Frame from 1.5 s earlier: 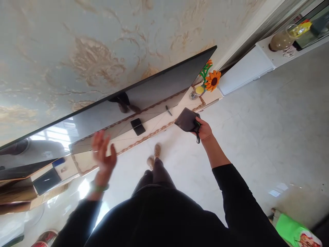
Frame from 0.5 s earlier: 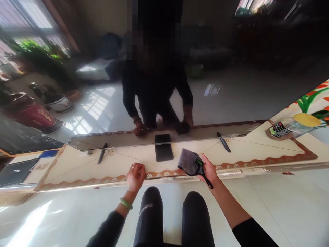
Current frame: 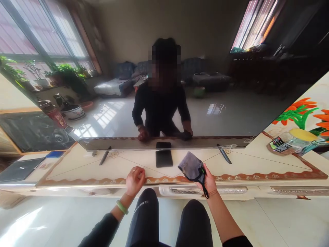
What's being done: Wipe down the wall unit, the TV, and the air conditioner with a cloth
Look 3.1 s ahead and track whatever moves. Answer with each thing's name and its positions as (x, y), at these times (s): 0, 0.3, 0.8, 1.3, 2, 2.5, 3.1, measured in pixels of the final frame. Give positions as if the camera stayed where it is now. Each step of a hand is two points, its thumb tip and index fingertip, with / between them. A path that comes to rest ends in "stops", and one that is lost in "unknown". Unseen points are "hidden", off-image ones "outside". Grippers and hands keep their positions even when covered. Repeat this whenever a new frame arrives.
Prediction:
green and gray cleaning cloth: (190, 168) (189, 165) (174, 167) (172, 167) (169, 178) (153, 190) (163, 187)
left hand: (143, 171)/(145, 173) (147, 171)/(150, 172) (179, 186)/(177, 176) (164, 171)/(162, 171) (147, 163)/(146, 162) (141, 162)/(140, 165) (141, 179)/(144, 169)

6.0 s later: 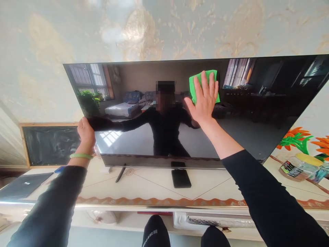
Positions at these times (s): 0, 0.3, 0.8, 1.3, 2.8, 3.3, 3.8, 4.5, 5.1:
green and gray cleaning cloth: (204, 87) (200, 80) (207, 88) (183, 76) (323, 64) (325, 64) (298, 113) (186, 94) (198, 105)
left hand: (83, 117)/(92, 120) (95, 118)/(83, 116) (140, 94)/(130, 74) (154, 69)/(153, 57) (154, 67)/(150, 52) (152, 69)/(147, 53) (152, 69)/(146, 56) (159, 73)/(152, 57) (154, 71)/(150, 57)
right hand: (185, 96)/(195, 76) (180, 82)/(194, 62) (187, 98)/(197, 77) (163, 89)/(167, 65) (318, 55)/(323, 49) (308, 62)/outside (292, 108)/(309, 102) (165, 105)/(178, 83) (181, 118)/(188, 98)

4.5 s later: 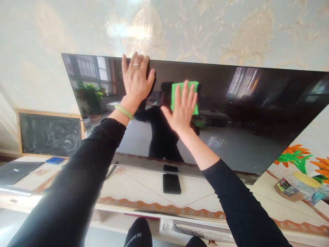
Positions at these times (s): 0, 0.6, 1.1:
green and gray cleaning cloth: (185, 97) (196, 110) (283, 129)
right hand: (162, 106)/(178, 85) (178, 121)/(186, 101) (267, 128)/(292, 119)

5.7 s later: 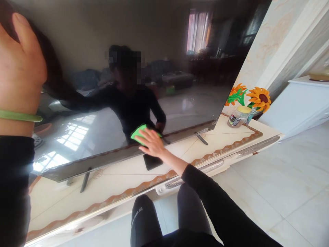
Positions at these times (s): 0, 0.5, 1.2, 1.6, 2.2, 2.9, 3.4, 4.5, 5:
green and gray cleaning cloth: (140, 134) (211, 121) (148, 144) (157, 139) (212, 123) (182, 135) (159, 144) (142, 136) (92, 148)
right hand: (139, 147)/(134, 136) (204, 120)/(213, 116) (136, 155)/(141, 141) (153, 150)/(151, 141) (210, 122)/(215, 120) unknown

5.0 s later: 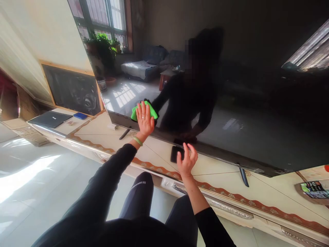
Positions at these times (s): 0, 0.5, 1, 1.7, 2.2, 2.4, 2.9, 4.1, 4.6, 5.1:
green and gray cleaning cloth: (144, 112) (168, 92) (169, 91) (166, 89) (175, 85) (178, 125) (200, 90) (188, 130) (165, 35) (179, 97)
left hand: (153, 118)/(149, 105) (177, 106)/(184, 91) (182, 104)/(183, 86) (179, 101)/(178, 83) (185, 98)/(191, 77) (181, 132)/(191, 125) (209, 106)/(222, 87) (191, 137)/(203, 133) (185, 44)/(183, 9) (185, 107)/(195, 91)
right hand: (180, 152)/(183, 144) (190, 152)/(190, 149) (194, 150)/(196, 151) (198, 152)/(201, 154) (198, 153)/(201, 153) stops

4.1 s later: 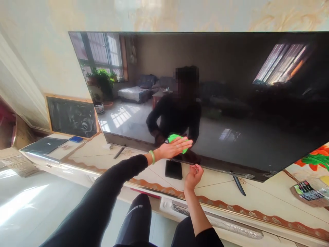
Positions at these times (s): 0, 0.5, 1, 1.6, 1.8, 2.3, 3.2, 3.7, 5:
green and gray cleaning cloth: (178, 143) (148, 76) (166, 116) (174, 131) (164, 129) (121, 121) (112, 133) (159, 137) (113, 143)
left hand: (182, 150)/(191, 145) (162, 81)/(158, 62) (171, 123)/(177, 110) (179, 138)/(183, 126) (170, 137)/(174, 126) (129, 121)/(119, 112) (110, 127)/(101, 124) (166, 140)/(163, 128) (109, 136)/(103, 136)
right hand: (193, 166)/(196, 165) (193, 167)/(196, 166) (192, 168)/(196, 166) (194, 167)/(197, 167) (194, 168)/(198, 167) (194, 169)/(199, 169) (195, 170)/(202, 170) (197, 170)/(203, 170) (197, 172)/(203, 171)

